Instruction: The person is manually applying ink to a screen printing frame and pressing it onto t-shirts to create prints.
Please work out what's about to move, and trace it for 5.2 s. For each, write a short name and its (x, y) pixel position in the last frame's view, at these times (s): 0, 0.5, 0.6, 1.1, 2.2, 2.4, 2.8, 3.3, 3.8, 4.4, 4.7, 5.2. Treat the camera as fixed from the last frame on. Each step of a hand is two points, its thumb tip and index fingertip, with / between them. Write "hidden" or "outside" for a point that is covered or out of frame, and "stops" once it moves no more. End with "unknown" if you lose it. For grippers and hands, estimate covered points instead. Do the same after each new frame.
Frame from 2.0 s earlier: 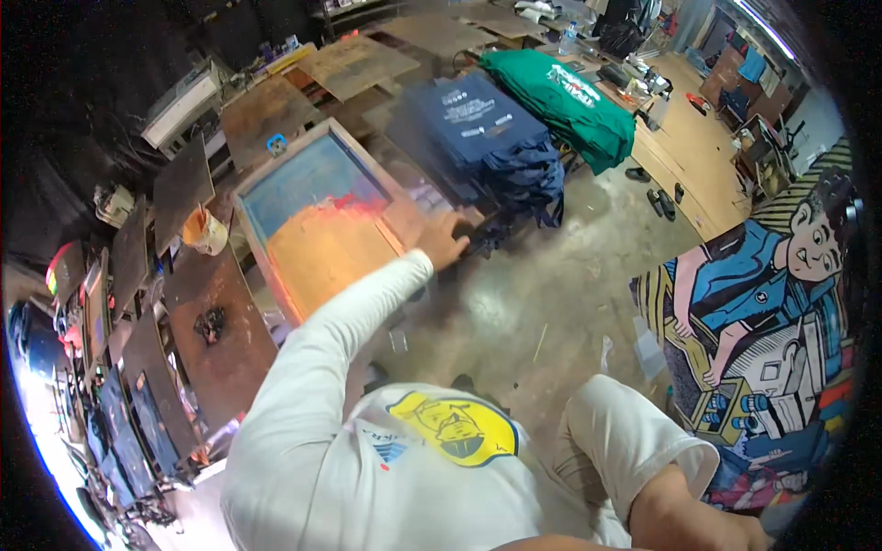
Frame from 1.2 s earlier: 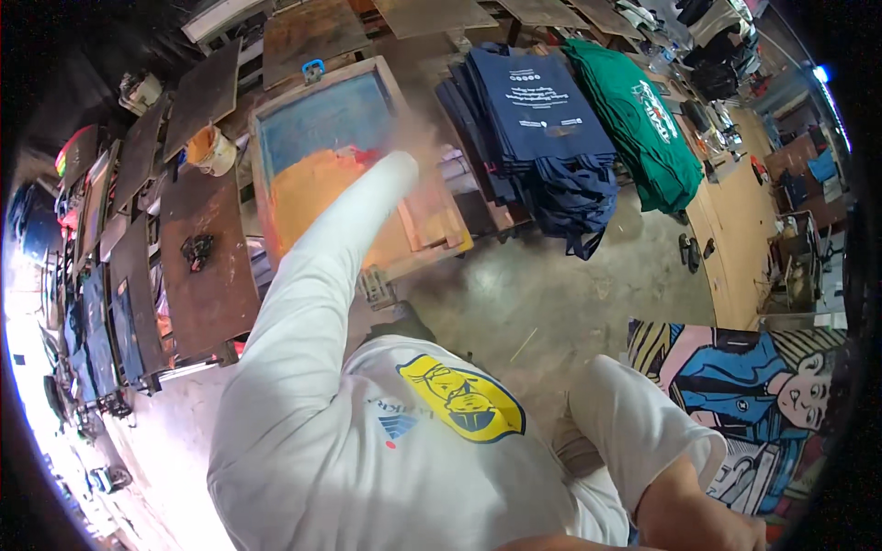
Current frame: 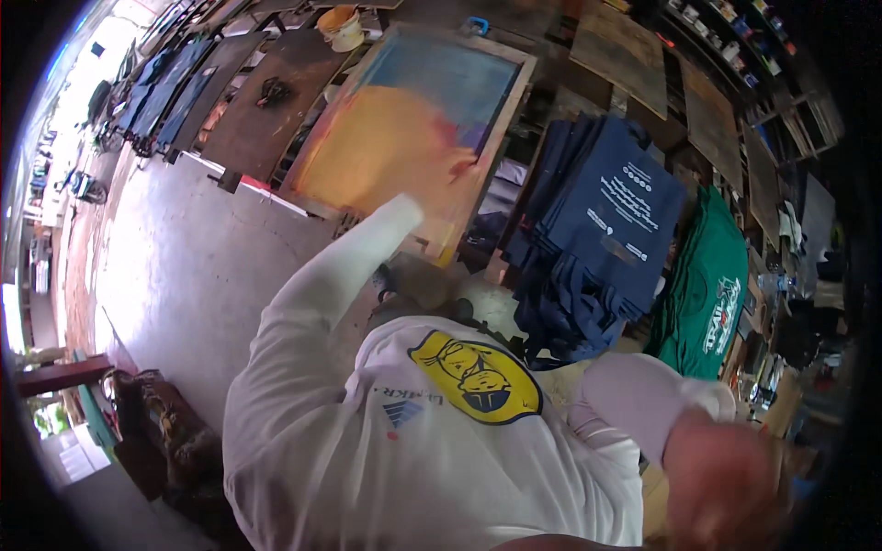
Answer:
left hand: (470, 172)/(469, 163) (377, 242)/(375, 236) (339, 224)/(336, 220) (299, 183)/(304, 190) (299, 194)/(296, 193) (298, 198)/(294, 192) (296, 198)/(289, 193) (341, 82)/(338, 86) (368, 85)/(358, 92) (366, 80)/(360, 96) (366, 79)/(360, 97) (361, 76)/(354, 91)
right hand: (736, 537)/(758, 529) (465, 235)/(469, 238) (467, 237)/(463, 242) (479, 239)/(473, 242) (514, 156)/(527, 154) (499, 147)/(515, 152) (493, 148)/(507, 149) (491, 148)/(505, 147) (501, 156)/(520, 158) (507, 155)/(520, 160) stops

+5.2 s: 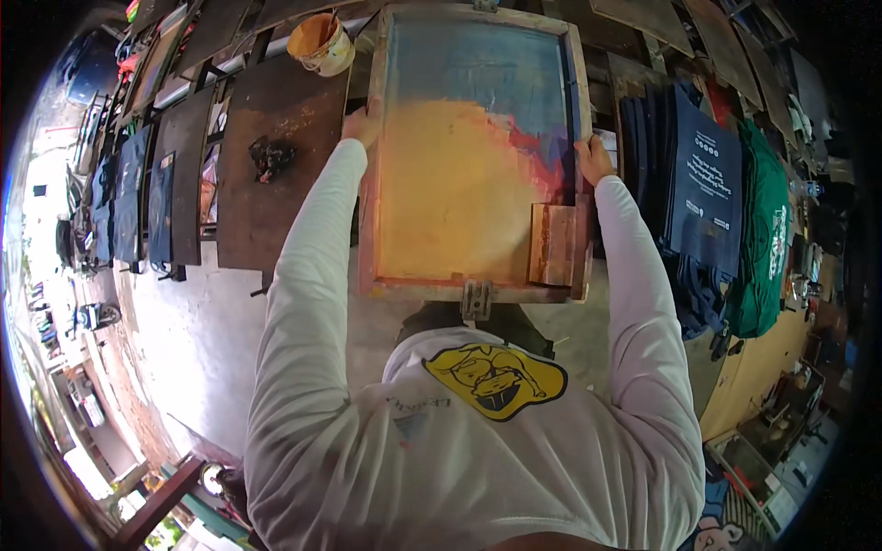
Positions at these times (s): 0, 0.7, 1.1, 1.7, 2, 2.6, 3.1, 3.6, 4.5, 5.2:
wooden screen printing frame with orange and blue mesh: (475, 152) (471, 151) (473, 154) (473, 151) (476, 152) (477, 152) (478, 155) (483, 156) (456, 121) (331, 264)
left hand: (377, 98)/(368, 115) (360, 164)/(356, 172) (358, 164)/(368, 178) (369, 170)/(386, 173) (370, 169)/(385, 173) (370, 169)/(391, 175) (372, 170)/(392, 176) (369, 165)/(387, 173) (294, 205)/(315, 209) (313, 419)/(326, 402)
right hand: (577, 140)/(585, 142) (572, 138)/(579, 141) (571, 135)/(580, 137) (580, 139)/(588, 139) (582, 139)/(590, 142) (582, 140)/(591, 142) (583, 135)/(592, 139) (587, 131)/(593, 135) (603, 101)/(602, 95) (397, 132)/(391, 126)

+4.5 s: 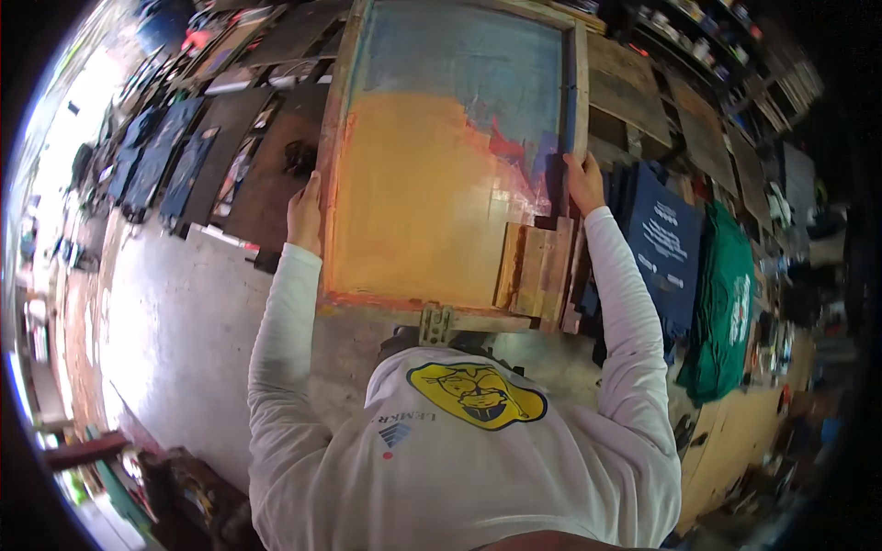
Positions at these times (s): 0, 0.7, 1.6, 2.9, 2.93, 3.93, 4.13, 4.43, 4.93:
wooden screen printing frame with orange and blue mesh: (452, 154) (326, 224) (225, 252) (388, 114) (388, 115) (377, 104) (373, 103) (367, 99) (367, 99)
left hand: (315, 175)/(328, 186) (257, 367)/(275, 359) (121, 352)/(145, 366) (295, 93)/(294, 103) (296, 94)/(296, 104) (318, 90)/(320, 90) (309, 99)/(312, 98) (298, 133)/(298, 139) (348, 134)/(363, 135)
right hand: (568, 153)/(570, 152) (407, 135)/(404, 136) (308, 180)/(307, 193) (438, 90)/(449, 95) (441, 88)/(449, 95) (407, 168)/(431, 163) (395, 173)/(421, 166) (403, 161)/(424, 150) (380, 123)/(402, 95)

